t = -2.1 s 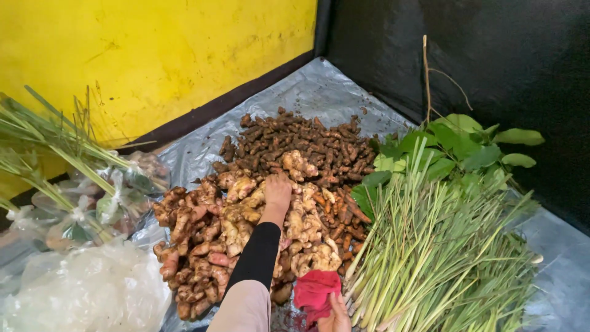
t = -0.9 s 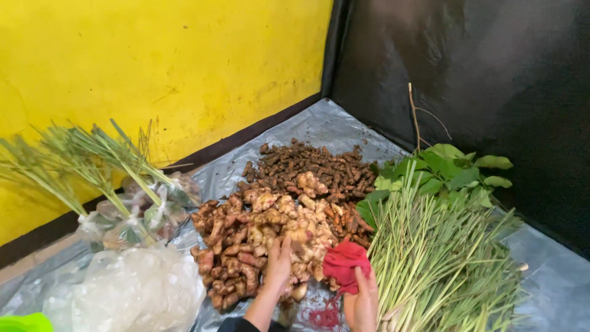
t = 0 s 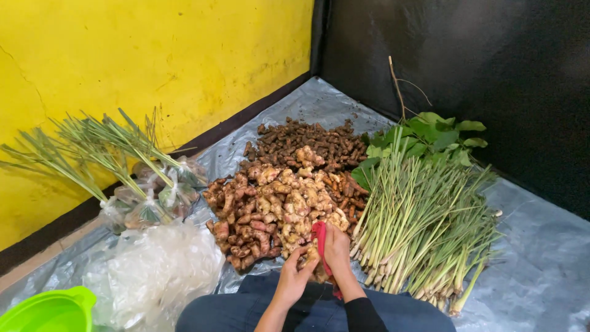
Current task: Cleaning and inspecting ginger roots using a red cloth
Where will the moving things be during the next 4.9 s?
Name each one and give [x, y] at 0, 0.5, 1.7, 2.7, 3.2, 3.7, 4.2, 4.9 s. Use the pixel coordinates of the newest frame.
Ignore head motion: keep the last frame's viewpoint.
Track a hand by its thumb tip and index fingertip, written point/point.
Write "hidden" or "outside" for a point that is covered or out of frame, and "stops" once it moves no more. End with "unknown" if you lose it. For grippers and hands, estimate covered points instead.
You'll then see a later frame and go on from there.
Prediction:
red cloth: [320, 242] [332, 258] [342, 244] [307, 234] [326, 242] [331, 237] [340, 249] [291, 257]
broad knobby ginger root: [311, 254] [318, 246] [314, 252] [310, 263] [305, 255] [313, 260] [312, 254] [309, 266]
left hand: [316, 260]/[314, 251] [314, 260]/[313, 246] [322, 263]/[310, 248] [320, 275]/[307, 247] [313, 269]/[297, 247] [316, 275]/[303, 250] [302, 250]/[304, 244] [281, 246]/[302, 240]
right hand: [329, 223]/[328, 240] [335, 233]/[326, 231] [353, 226]/[342, 224] [315, 223]/[318, 243] [333, 231]/[325, 229] [333, 232]/[327, 243] [343, 251]/[338, 251] [296, 262]/[299, 244]

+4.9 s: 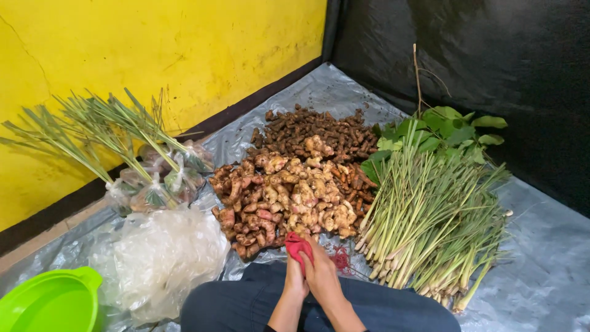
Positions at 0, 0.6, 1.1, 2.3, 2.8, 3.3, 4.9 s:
red cloth: [297, 247] [312, 238] [325, 232] [342, 253] [346, 257] [356, 268] hidden
broad knobby ginger root: [313, 257] [310, 267] [311, 265] [319, 241] [304, 239] [274, 221] hidden
left hand: [286, 235]/[308, 231] [299, 238]/[313, 233] [300, 245]/[313, 241] [310, 253]/[304, 249] [292, 248]/[288, 248] [263, 234]/[260, 234] [318, 160]/[318, 151]
right hand: [302, 253]/[305, 234] [308, 239]/[311, 226] [324, 234]/[321, 231] [343, 236]/[348, 255] [358, 241]/[350, 255] [372, 250]/[362, 261] unknown

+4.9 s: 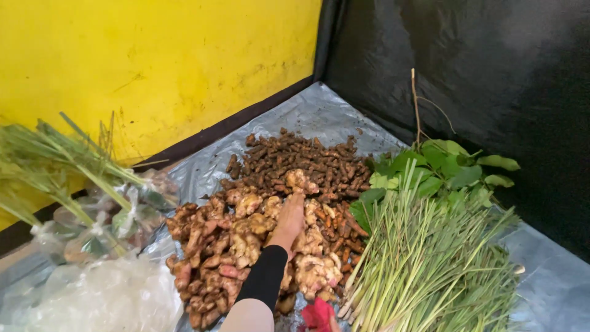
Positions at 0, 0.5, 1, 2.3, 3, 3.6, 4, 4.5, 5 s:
red cloth: hidden hidden [338, 315] outside outside outside outside outside outside
flat pale ginger root: hidden [281, 195] [289, 249] outside outside outside outside outside outside
left hand: [301, 209]/[303, 197] [295, 200]/[290, 197] [290, 251]/[289, 249] outside outside/[277, 330] outside outside outside outside

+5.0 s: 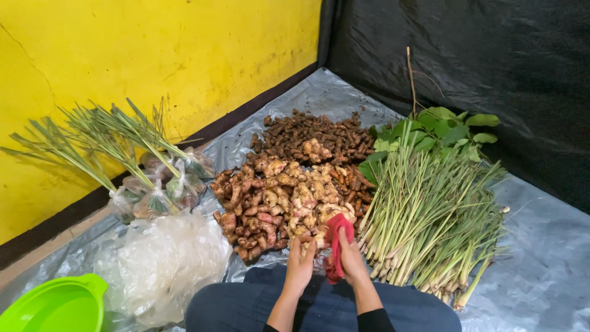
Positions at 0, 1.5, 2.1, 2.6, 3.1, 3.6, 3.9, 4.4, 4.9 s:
red cloth: [337, 240] [343, 239] [337, 241] [345, 243] [343, 249] [342, 226] [332, 207] [343, 201] [331, 171]
flat pale ginger root: [313, 242] [320, 245] [318, 247] [320, 247] [317, 249] [322, 228] [315, 216] [324, 213] hidden
left hand: [314, 242]/[314, 242] [316, 248]/[316, 244] [315, 247]/[313, 243] [314, 243]/[317, 240] [316, 252]/[314, 243] [300, 251]/[303, 248] [284, 239]/[304, 244] [295, 243]/[304, 243] [300, 240]/[303, 240]
right hand: [339, 229]/[329, 242] [340, 231]/[337, 237] [327, 240]/[329, 238] [339, 234]/[337, 239] [337, 237]/[336, 234] [336, 223]/[340, 220] [327, 204]/[329, 204] [337, 197]/[340, 196] [329, 175]/[333, 175]

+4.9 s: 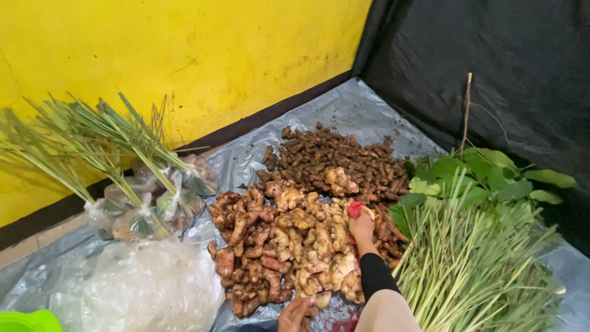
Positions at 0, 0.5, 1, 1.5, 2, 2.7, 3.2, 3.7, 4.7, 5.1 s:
red cloth: [355, 211] [349, 212] [365, 226] [361, 302] [348, 326] outside outside outside outside outside
pale knobby ginger root: [361, 214] [356, 212] [352, 217] [334, 279] outside outside outside outside outside outside
left hand: [307, 300]/[311, 299] [313, 269]/[315, 265] [320, 251]/[322, 247] [334, 286]/[320, 277] outside outside outside outside outside outside
right hand: [352, 216]/[355, 216] [339, 215]/[350, 215] [353, 219]/[362, 217] [366, 293]/[357, 286] outside/[345, 302] [376, 309]/[365, 305] outside/[358, 313] [389, 318]/[372, 308] [365, 326]/[365, 316] outside/[356, 311]

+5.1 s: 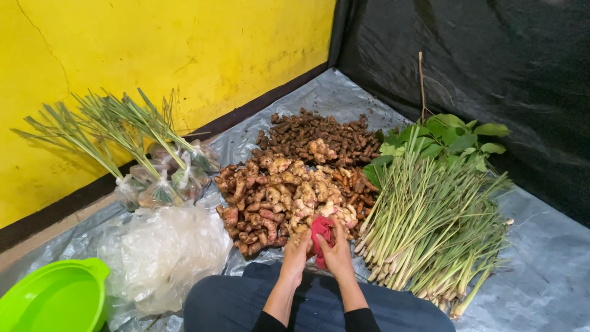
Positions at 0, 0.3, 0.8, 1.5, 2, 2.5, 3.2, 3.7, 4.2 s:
red cloth: [322, 235] [329, 235] [321, 241] [328, 241] [324, 245] [327, 246] [326, 241] [327, 247] [318, 245]
left hand: [309, 231]/[309, 244] [313, 237]/[317, 234] [312, 234]/[312, 233] [316, 239]/[309, 226] [312, 234]/[305, 225] [314, 233]/[308, 224] [315, 236]/[311, 225] [306, 233]/[298, 225] [297, 227]/[284, 227]
right hand: [318, 234]/[331, 216] [330, 225]/[329, 221] [315, 239]/[319, 240] [323, 239]/[323, 235] [321, 240]/[321, 243] [321, 244]/[322, 245] [321, 232]/[322, 239] [324, 238]/[321, 243] [321, 238]/[333, 221]

